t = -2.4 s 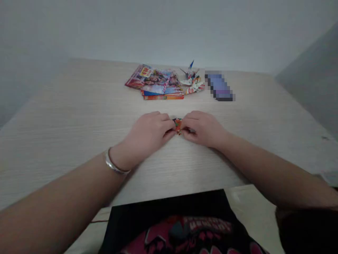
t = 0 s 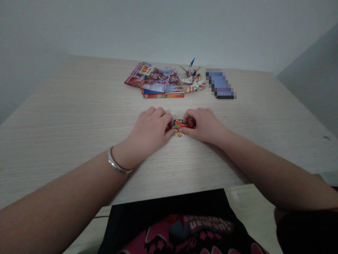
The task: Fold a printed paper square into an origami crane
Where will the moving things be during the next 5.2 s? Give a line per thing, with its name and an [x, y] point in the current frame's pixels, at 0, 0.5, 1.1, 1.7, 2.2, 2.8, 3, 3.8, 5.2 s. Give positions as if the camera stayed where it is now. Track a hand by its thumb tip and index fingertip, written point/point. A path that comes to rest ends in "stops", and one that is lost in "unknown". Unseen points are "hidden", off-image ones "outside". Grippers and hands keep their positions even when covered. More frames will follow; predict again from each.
left hand: [175, 130]/[169, 128] [174, 130]/[171, 120] [172, 130]/[170, 118] [168, 130]/[169, 120] [168, 122]/[168, 114] [173, 132]/[175, 127] [173, 133]/[176, 125] [173, 132]/[179, 121] [176, 130]/[172, 133]
right hand: [179, 129]/[185, 126] [181, 130]/[187, 128] [184, 131]/[188, 129] [187, 130]/[189, 129] [186, 128]/[186, 125] [194, 118]/[182, 117] [189, 122]/[181, 122] [185, 131]/[179, 128] [180, 131]/[179, 131]

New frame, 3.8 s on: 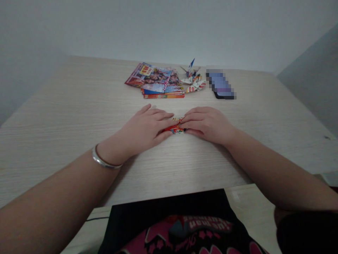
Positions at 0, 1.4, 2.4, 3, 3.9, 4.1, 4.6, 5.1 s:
left hand: [171, 131]/[177, 121] [174, 130]/[171, 132] [171, 129]/[167, 134] [171, 132]/[166, 136] [171, 130]/[166, 134] [171, 130]/[167, 134] [170, 128]/[166, 129] [170, 129]/[167, 130]
right hand: [183, 131]/[177, 128] [178, 131]/[178, 131] [179, 133]/[181, 133] [181, 134]/[183, 135] [178, 130]/[185, 134] [178, 130]/[185, 133] [178, 130]/[185, 132] [177, 130]/[184, 130]

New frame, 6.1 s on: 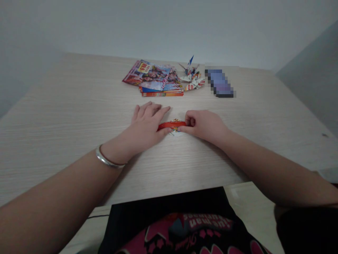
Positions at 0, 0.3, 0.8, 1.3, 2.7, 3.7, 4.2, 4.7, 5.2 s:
left hand: [170, 127]/[168, 109] [173, 127]/[175, 109] [172, 126]/[177, 111] [173, 127]/[178, 120] [172, 129]/[176, 123] [175, 127]/[172, 128] [173, 130]/[171, 132] unknown
right hand: [177, 128]/[188, 127] [177, 128]/[188, 127] [181, 130]/[189, 127] [188, 130]/[192, 127] [179, 131]/[176, 120] [183, 126]/[184, 128] [183, 127]/[180, 129] [180, 130]/[180, 129] [179, 129]/[181, 130]

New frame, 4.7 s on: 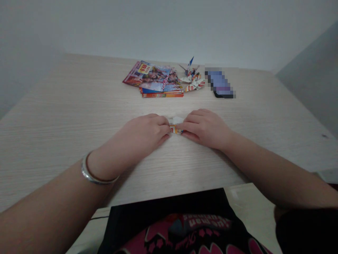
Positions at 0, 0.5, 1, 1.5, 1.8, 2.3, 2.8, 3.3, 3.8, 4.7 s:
right hand: [180, 132]/[181, 130] [180, 130]/[181, 132] [178, 131]/[179, 133] [180, 127]/[181, 129] [179, 127]/[182, 130] [177, 126]/[186, 128] [178, 126]/[186, 128] [180, 124]/[186, 128] [178, 124]/[184, 128] [179, 130]/[180, 130]

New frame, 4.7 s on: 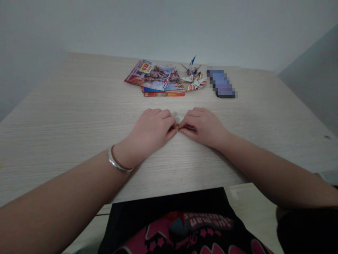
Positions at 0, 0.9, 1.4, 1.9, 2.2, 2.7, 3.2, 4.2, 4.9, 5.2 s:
right hand: [180, 129]/[181, 129] [182, 128]/[186, 131] [179, 129]/[187, 132] [179, 129]/[186, 132] [182, 129]/[187, 132] [181, 130]/[187, 133] [181, 129]/[189, 133] [180, 132]/[189, 131] [181, 130]/[190, 128] [181, 130]/[190, 128]

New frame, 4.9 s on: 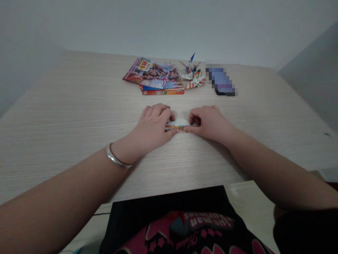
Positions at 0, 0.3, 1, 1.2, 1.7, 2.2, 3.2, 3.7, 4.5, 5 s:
left hand: [177, 129]/[173, 122] [175, 128]/[173, 121] [173, 128]/[172, 121] [168, 125]/[169, 118] [174, 128]/[173, 123] [176, 127]/[176, 125] [175, 125]/[172, 130] [173, 122]/[171, 128] [174, 122]/[169, 124] [173, 122]/[171, 121]
right hand: [181, 128]/[190, 126] [181, 128]/[190, 126] [187, 128]/[192, 124] [189, 123]/[186, 118] [186, 127]/[179, 122] [185, 126]/[184, 125] [183, 124]/[185, 128] [182, 124]/[186, 127] [180, 123]/[185, 128] [181, 124]/[183, 123]

